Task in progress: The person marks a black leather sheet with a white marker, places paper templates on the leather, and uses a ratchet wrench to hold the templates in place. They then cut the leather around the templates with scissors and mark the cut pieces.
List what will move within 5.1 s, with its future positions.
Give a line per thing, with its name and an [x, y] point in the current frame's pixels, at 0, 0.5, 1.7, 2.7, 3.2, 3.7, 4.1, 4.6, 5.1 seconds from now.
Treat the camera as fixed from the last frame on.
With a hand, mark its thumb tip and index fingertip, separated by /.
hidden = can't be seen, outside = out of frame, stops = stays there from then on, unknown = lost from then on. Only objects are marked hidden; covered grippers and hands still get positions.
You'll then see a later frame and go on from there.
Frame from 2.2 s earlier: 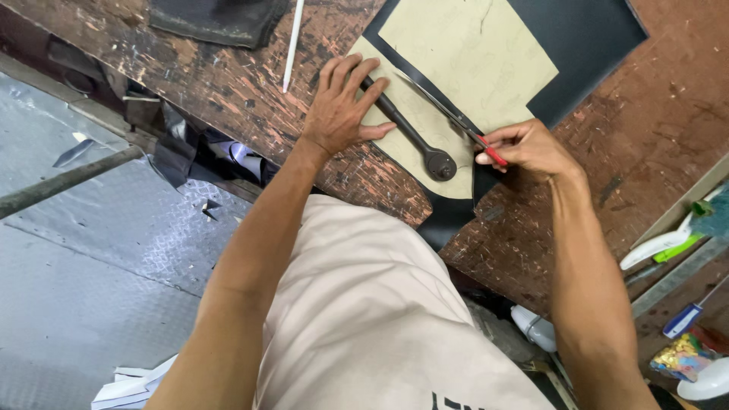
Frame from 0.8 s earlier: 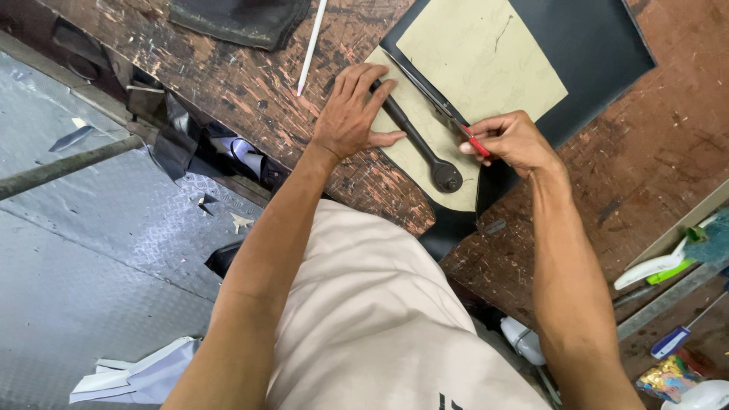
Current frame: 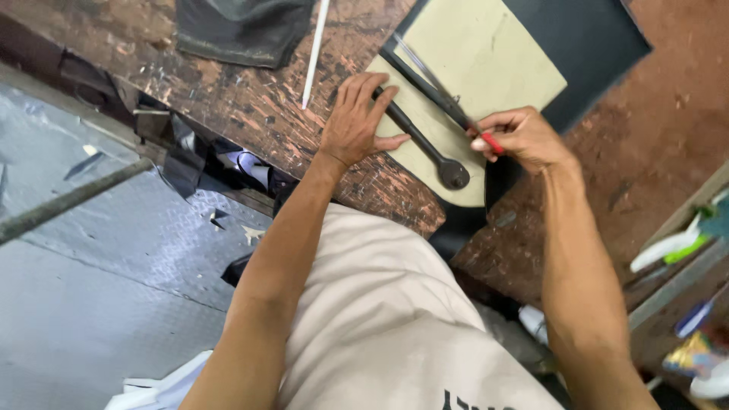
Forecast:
red-handled scissors: [458, 110] [537, 257] [541, 216] [539, 205] [537, 204] [535, 206] [535, 210] [528, 219] [525, 217]
black leather offcut strip: [454, 231] [454, 231] [467, 215] stops
left hand: [410, 138]/[394, 86] [416, 185]/[416, 178] [478, 237]/[477, 225] stops
right hand: [475, 145]/[472, 131] [541, 286]/[537, 271] [574, 233]/[560, 227] [578, 220]/[564, 211] [578, 218]/[564, 207] [576, 220]/[564, 211] [573, 225]/[561, 219] [558, 238]/[547, 229] [557, 235]/[546, 227]

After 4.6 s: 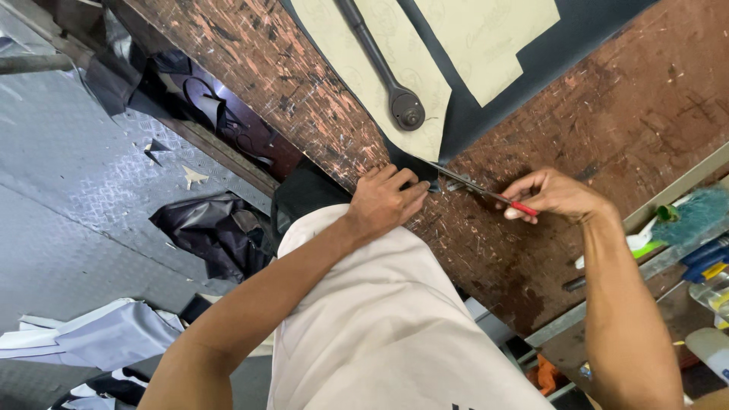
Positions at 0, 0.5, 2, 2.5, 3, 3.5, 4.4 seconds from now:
red-handled scissors: [484, 191] [481, 188] [452, 193] [453, 188] [457, 197] [466, 216] [444, 189]
black leather offcut strip: [416, 170] [416, 171] [412, 173] [412, 173] [406, 178] [388, 153] [405, 175]
left hand: [424, 199]/[425, 185] [424, 200]/[425, 185] [419, 203]/[422, 190] [418, 204]/[421, 191] [410, 187]/[408, 179] [376, 161]/[370, 152] [406, 193]/[403, 184]
right hand: [510, 216]/[501, 206] [510, 213]/[500, 204] [479, 220]/[471, 213] [478, 218]/[470, 208] [479, 226]/[470, 218] [496, 249]/[485, 241] [466, 215]/[458, 207]

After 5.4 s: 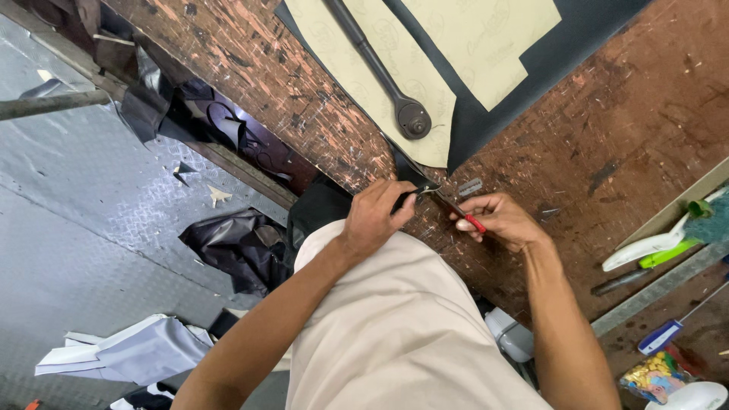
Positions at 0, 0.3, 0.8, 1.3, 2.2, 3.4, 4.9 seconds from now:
red-handled scissors: [440, 198] [440, 200] [431, 191] [420, 178] [412, 169] [395, 155] [361, 131]
black leather offcut strip: [408, 184] [407, 183] [404, 187] [388, 184] [388, 197] [383, 196] [353, 198]
left hand: [412, 200]/[410, 188] [412, 200]/[408, 189] [409, 203]/[405, 192] [387, 174]/[381, 161] [375, 141]/[373, 137] [346, 99]/[348, 98] [335, 124]/[338, 120]
right hand: [462, 226]/[457, 217] [457, 228]/[452, 219] [449, 221]/[444, 212] [444, 212]/[439, 203] [437, 202]/[433, 195] [415, 182]/[415, 177] [379, 166]/[382, 162]

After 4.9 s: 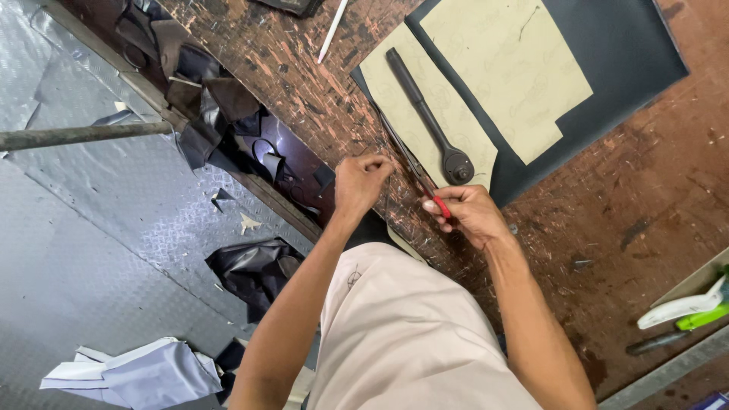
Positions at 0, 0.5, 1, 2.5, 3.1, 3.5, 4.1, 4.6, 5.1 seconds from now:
red-handled scissors: [419, 173] [408, 172] [398, 165] [505, 221] [585, 245] stops
black ratchet wrench: [431, 121] [431, 121] [431, 121] [431, 121] [431, 129] [504, 213] [648, 271] [639, 274] [639, 274]
pointed template, beige on one side and black with lettering on the other: [433, 113] [433, 113] [433, 113] [433, 113] [433, 113] [433, 113] [425, 125] [455, 168] [462, 118]
black leather offcut strip: [393, 233] [388, 233] [380, 231] [295, 180] hidden hidden hidden hidden hidden
left hand: [387, 166]/[389, 162] [382, 173]/[384, 169] [379, 178]/[378, 174] [208, 188]/[208, 187] [409, 130]/[443, 129] [480, 217]/[486, 209] [392, 139]/[415, 147] [432, 188]/[437, 182] [446, 133]/[450, 123]
right hand: [425, 205]/[426, 202] [413, 199]/[414, 196] [403, 190]/[404, 190] [487, 252]/[494, 239] [551, 262]/[567, 263] [449, 225]/[474, 208] [630, 273]/[661, 268] [475, 238]/[480, 219] [468, 173]/[467, 174]

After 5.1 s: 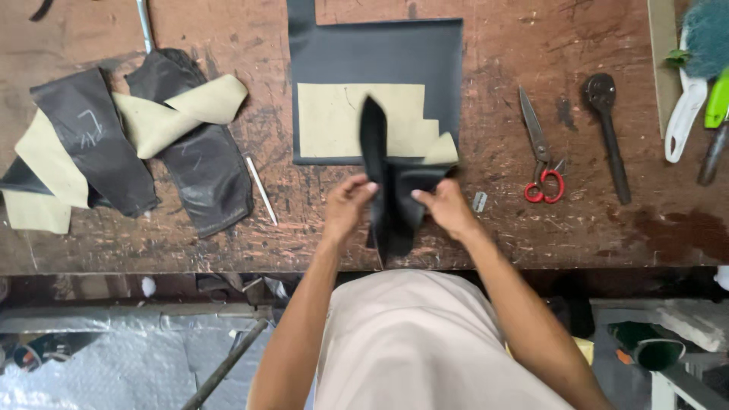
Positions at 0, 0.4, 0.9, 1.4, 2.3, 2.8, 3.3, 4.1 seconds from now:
white marker: [262, 189] [262, 189] [262, 189] [262, 189] [262, 189] [262, 185] [429, 225] [410, 222]
pointed template, beige on one side and black with lettering on the other: [375, 171] [340, 186] stops
pointed black leather piece: [412, 199] [440, 210] [420, 160] [416, 173] [413, 185] [413, 185] [409, 180] [409, 180]
left hand: [372, 190]/[370, 181] [320, 184]/[315, 178] [328, 211]/[304, 181] [370, 231]/[357, 199] [386, 244]/[376, 245] [278, 211]/[272, 211] [370, 244]/[369, 230] [327, 230]/[323, 201]
right hand: [414, 193]/[417, 193] [449, 208]/[457, 187] [419, 177]/[430, 148] [422, 189]/[435, 166] [423, 173]/[432, 157] [432, 179]/[445, 162] [412, 212]/[408, 213] [400, 220]/[404, 196]

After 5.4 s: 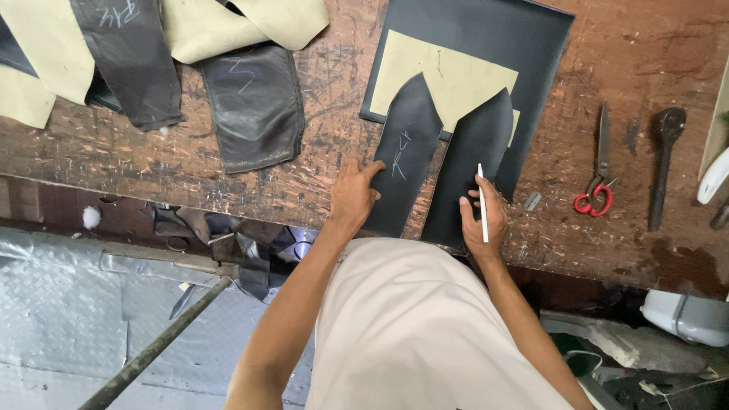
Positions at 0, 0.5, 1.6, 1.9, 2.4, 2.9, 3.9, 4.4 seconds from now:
white marker: [483, 203] [485, 202] [491, 193] [490, 193] [489, 192] [488, 192] [484, 201] [510, 210]
left hand: [376, 195]/[383, 164] [376, 200]/[381, 167] [451, 182]/[470, 148] [452, 180]/[472, 147] [452, 185]/[471, 147] [452, 187]/[473, 147] [453, 185]/[474, 145] [445, 176]/[454, 144]
right hand: [462, 200]/[479, 176] [464, 200]/[480, 175] [470, 171]/[473, 166] [469, 170]/[473, 165] [470, 170]/[474, 164] [470, 172]/[474, 169] [470, 183]/[474, 182] [496, 186]/[495, 179]

